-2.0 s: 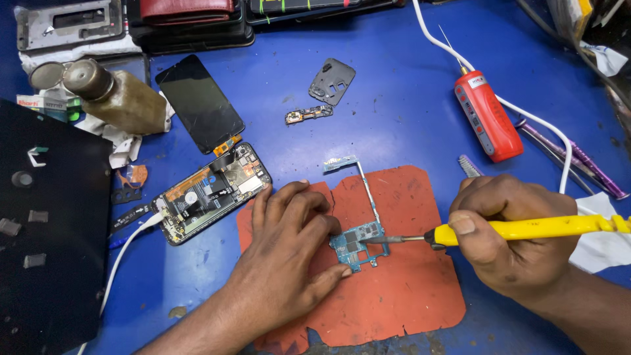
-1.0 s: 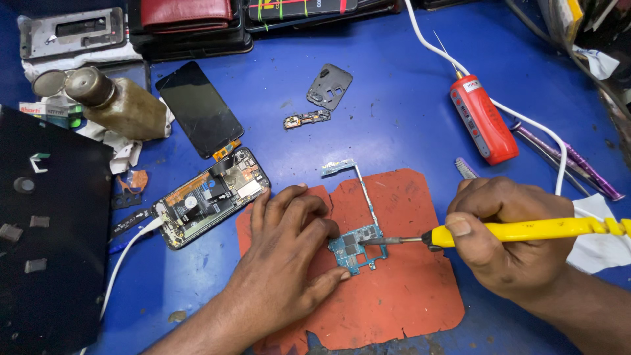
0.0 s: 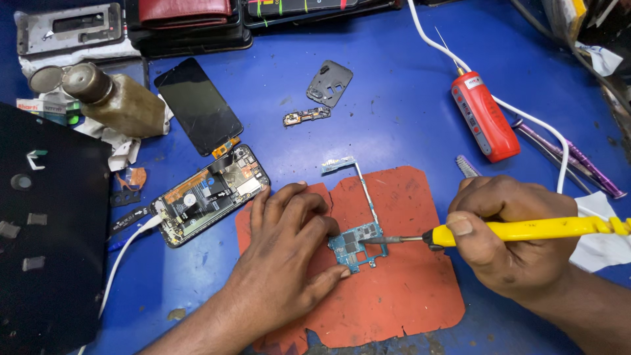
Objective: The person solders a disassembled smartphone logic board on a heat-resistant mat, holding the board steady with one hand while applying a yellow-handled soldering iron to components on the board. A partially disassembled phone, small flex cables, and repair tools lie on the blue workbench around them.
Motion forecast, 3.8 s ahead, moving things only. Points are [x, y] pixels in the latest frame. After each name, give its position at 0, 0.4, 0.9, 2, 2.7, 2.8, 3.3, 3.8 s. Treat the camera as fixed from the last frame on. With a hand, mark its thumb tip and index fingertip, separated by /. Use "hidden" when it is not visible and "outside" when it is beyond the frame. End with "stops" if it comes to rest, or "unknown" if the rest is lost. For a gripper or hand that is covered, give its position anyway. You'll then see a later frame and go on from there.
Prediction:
yellow-handled soldering iron: [507, 231] [507, 230] [506, 229] [506, 225] [503, 223] [505, 222] stops
right hand: [455, 213]/[467, 225] [455, 213]/[467, 225] [454, 212]/[463, 222] [454, 206]/[466, 220] [451, 204]/[462, 217] [452, 203]/[463, 215] [452, 201]/[463, 214] [452, 197]/[463, 210]

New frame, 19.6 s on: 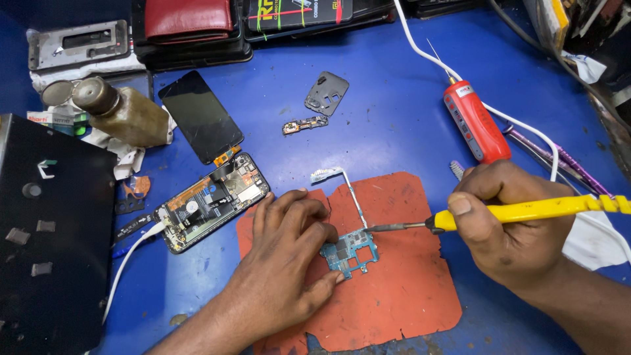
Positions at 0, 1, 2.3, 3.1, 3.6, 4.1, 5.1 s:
yellow-handled soldering iron: [510, 213] [511, 217] [504, 220] [502, 223] stops
right hand: [457, 192]/[464, 207] [463, 198]/[471, 214] [450, 201]/[463, 215] [450, 206]/[461, 218] [448, 208]/[460, 220] stops

